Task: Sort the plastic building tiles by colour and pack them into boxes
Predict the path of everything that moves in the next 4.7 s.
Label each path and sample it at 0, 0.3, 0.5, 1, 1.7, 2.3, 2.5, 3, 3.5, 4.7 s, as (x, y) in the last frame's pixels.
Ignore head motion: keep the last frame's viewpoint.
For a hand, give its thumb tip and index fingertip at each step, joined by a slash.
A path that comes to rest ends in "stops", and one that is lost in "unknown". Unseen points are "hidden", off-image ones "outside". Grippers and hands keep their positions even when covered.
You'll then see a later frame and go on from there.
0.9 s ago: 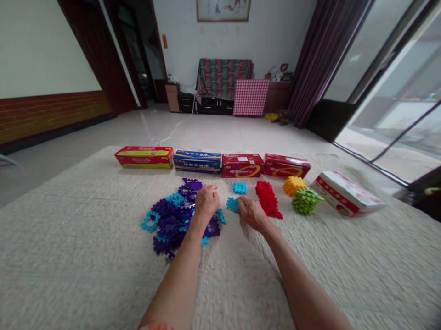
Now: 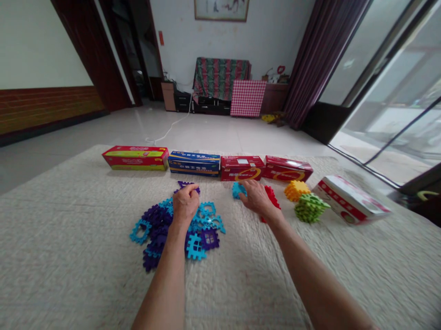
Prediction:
light blue tile with round hole: (207, 209) (207, 209) (207, 209) (214, 204) (218, 206) (238, 192) (239, 190) (239, 190) hidden hidden
light blue frame tile: hidden hidden hidden (201, 215) (201, 215) (201, 215) (201, 215) (204, 215) (234, 188) (239, 189)
left hand: (193, 191)/(198, 186) (192, 193)/(197, 187) (191, 192)/(196, 187) (191, 191)/(197, 187) (192, 191)/(197, 187) (190, 191)/(195, 187) (185, 190)/(190, 186) (186, 190)/(191, 186) (186, 190)/(191, 186) (175, 203)/(175, 195)
right hand: (241, 193)/(238, 185) (237, 197)/(234, 186) (221, 210)/(212, 202) (219, 201)/(214, 199) (221, 212)/(216, 202) (239, 195)/(236, 185) (223, 204)/(218, 195) (203, 223)/(200, 211) (235, 194)/(232, 183) (198, 215)/(196, 202)

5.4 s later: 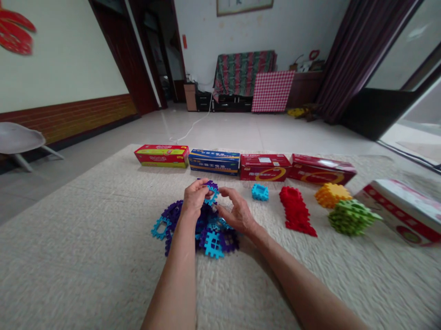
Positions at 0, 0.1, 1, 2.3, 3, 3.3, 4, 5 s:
light blue frame tile: (210, 192) (213, 193) (219, 199) (258, 189) stops
light blue frame tile: hidden hidden hidden hidden hidden hidden (207, 207) (221, 193)
left hand: (208, 189)/(208, 180) (212, 189)/(212, 180) (226, 192)/(221, 197) unknown
right hand: (219, 206)/(219, 192) (219, 206)/(220, 189) (225, 206)/(217, 187) (260, 194)/(257, 181) (214, 218)/(210, 203) (216, 214)/(211, 211) (219, 215)/(215, 205) (224, 204)/(223, 185)

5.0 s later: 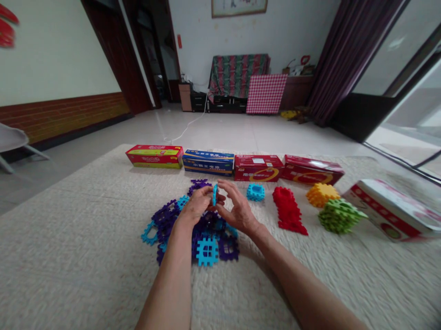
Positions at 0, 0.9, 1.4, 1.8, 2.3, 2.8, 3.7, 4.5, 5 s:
light blue frame tile: (215, 194) (252, 193) (251, 196) (251, 198) (253, 196) (252, 195) (259, 190) hidden hidden
light blue frame tile: (183, 202) (183, 202) (183, 202) (187, 201) (190, 199) (192, 198) (233, 195) (253, 201) (253, 202)
left hand: (222, 192)/(221, 192) (208, 186)/(206, 182) (190, 185)/(189, 181) (187, 197)/(185, 192) (190, 202)/(189, 194) (192, 202)/(191, 193) (228, 195)/(230, 184) (210, 184)/(209, 180) (207, 184)/(205, 179)
right hand: (218, 205)/(217, 186) (258, 204)/(248, 187) (259, 207)/(248, 189) (258, 207)/(247, 190) (259, 201)/(255, 188) (257, 197)/(255, 194) (234, 207)/(238, 187) (254, 209)/(249, 195) (254, 212)/(249, 195)

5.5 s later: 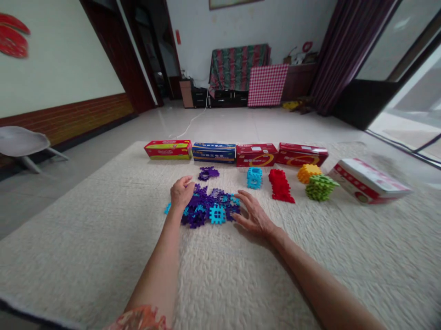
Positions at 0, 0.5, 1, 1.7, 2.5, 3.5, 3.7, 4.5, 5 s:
light blue four-pane window tile: (217, 214) (217, 209) (216, 199) (215, 198) (252, 182) stops
light blue triangular tile: (235, 201) (235, 201) (235, 201) (235, 201) (235, 201) (235, 201) (225, 193) (226, 194) (230, 191)
purple tile with round hole: (198, 218) (206, 221) stops
left hand: (193, 182)/(193, 177) (194, 196)/(189, 190) (197, 185)/(200, 178) (206, 181)/(210, 176) (205, 178)/(209, 175) (213, 187)/(218, 186) (215, 190)/(219, 188) (220, 191)/(228, 189) (224, 189)/(228, 192)
right hand: (236, 215)/(235, 196) (219, 218)/(221, 196) (217, 207)/(217, 188) (216, 208)/(218, 192) (255, 190)/(254, 176) (227, 201)/(225, 200) (225, 201)/(227, 204) (231, 195)/(228, 198) (236, 182)/(233, 181)

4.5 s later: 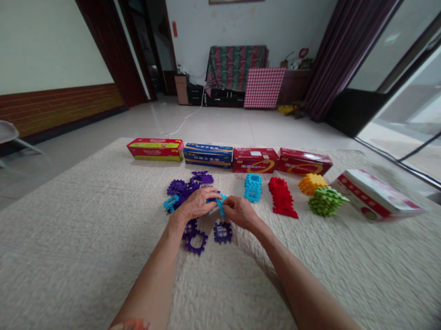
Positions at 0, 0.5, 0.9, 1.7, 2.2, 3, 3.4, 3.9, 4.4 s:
light blue solid square tile: hidden hidden hidden (207, 205) (205, 208) (207, 196) (216, 202) (225, 207) (251, 195)
light blue triangular tile: (220, 204) (226, 202) (224, 201) (219, 211) hidden hidden hidden hidden (229, 215)
left hand: (214, 203)/(223, 200) (219, 201)/(222, 204) (219, 198)/(223, 201) (195, 189)/(200, 188) (192, 190)/(198, 188) (194, 180)/(197, 178) (210, 189)/(212, 185) (216, 196)/(220, 194) (214, 193)/(217, 192)
right hand: (226, 207)/(223, 211) (233, 194)/(229, 192) (227, 204)/(223, 193) (215, 213)/(212, 206) (205, 212)/(202, 202) (214, 199)/(208, 196) (216, 194)/(211, 196) (231, 202)/(227, 197) (256, 196)/(252, 191)

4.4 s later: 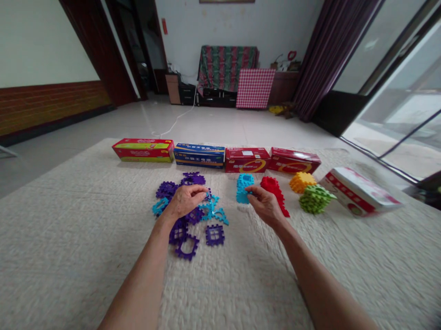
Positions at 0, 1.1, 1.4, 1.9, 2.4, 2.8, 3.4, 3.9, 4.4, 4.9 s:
light blue tile with arched opening: (161, 207) (161, 207) (161, 207) (161, 207) (161, 207) (161, 207) (162, 209) (167, 209) (193, 199) (210, 206)
light blue open tile: (207, 211) (207, 210) (208, 208) (216, 204) (221, 203) (243, 197) (241, 201) stops
left hand: (205, 195)/(208, 193) (205, 219)/(212, 203) (206, 214)/(213, 199) (216, 208)/(220, 184) (220, 213)/(227, 192) (206, 192)/(206, 177) (169, 194)/(171, 191) (168, 204)/(167, 198) (197, 204)/(199, 188) (206, 215)/(217, 197)
right hand: (248, 196)/(244, 192) (233, 208)/(228, 206) (232, 210)/(226, 206) (223, 215)/(223, 196) (223, 213)/(224, 195) (246, 206)/(241, 187) (239, 209)/(233, 194) (223, 222)/(214, 210) (223, 220)/(215, 211) (227, 222)/(215, 210)

